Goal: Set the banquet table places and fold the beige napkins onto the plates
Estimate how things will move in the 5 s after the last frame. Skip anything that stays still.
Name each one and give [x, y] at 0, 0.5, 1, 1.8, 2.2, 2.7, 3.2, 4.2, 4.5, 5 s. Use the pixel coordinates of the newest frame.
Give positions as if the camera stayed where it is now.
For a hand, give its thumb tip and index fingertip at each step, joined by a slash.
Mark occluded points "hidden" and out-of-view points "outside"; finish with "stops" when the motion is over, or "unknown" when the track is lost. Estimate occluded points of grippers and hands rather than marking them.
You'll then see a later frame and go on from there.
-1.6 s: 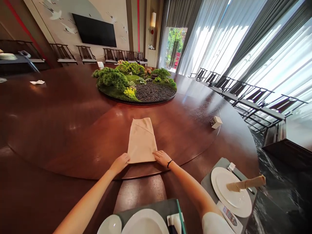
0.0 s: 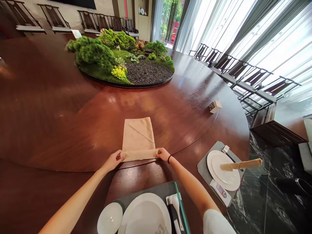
beige cloth napkin: [138, 140] [138, 137] [138, 137] [137, 138] [137, 137] [137, 149] [137, 146] [138, 151] [137, 151] [140, 152]
left hand: [124, 157]/[124, 157] [128, 154]/[133, 150] [140, 157]/[144, 151] [125, 155]/[127, 152] [129, 154]/[131, 152] [123, 162]/[122, 160] [135, 161]/[135, 154] [123, 155]/[128, 151] [134, 159]/[135, 152] [123, 159]/[135, 156]
right hand: [154, 156]/[154, 155] [156, 149]/[151, 149] [158, 149]/[157, 145] [150, 153]/[147, 149] [148, 150]/[144, 148] [155, 156]/[154, 155] [152, 154]/[150, 151] [153, 151]/[150, 149] [149, 155]/[148, 149] [150, 148]/[148, 147]

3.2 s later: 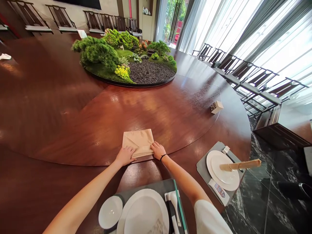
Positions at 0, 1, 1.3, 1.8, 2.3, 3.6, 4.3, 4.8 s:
beige cloth napkin: [138, 143] [139, 149] [138, 148] [141, 149] [133, 148] [135, 156] [131, 158] [132, 156]
left hand: [136, 158]/[135, 151] [125, 152]/[129, 148] [135, 156]/[136, 149] [124, 155]/[136, 153] [132, 153]/[127, 140] [133, 160]/[134, 158] [127, 150]/[128, 150] [132, 160]/[132, 161]
right hand: [152, 152]/[150, 149] [153, 149]/[150, 146] [149, 152]/[149, 147] [150, 146]/[149, 145] [133, 160]/[132, 158] [140, 157]/[137, 158] [131, 152]/[134, 152] [136, 150]/[135, 152]

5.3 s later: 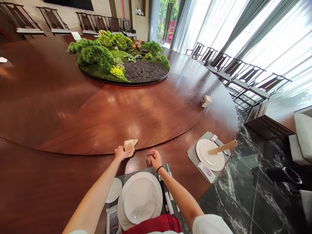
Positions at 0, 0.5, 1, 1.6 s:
beige cloth napkin: [130, 147] [137, 184] [137, 200] [138, 202]
right hand: [151, 156]/[150, 152] [139, 188]/[143, 178] [137, 206]/[139, 200] [144, 227]/[154, 218]

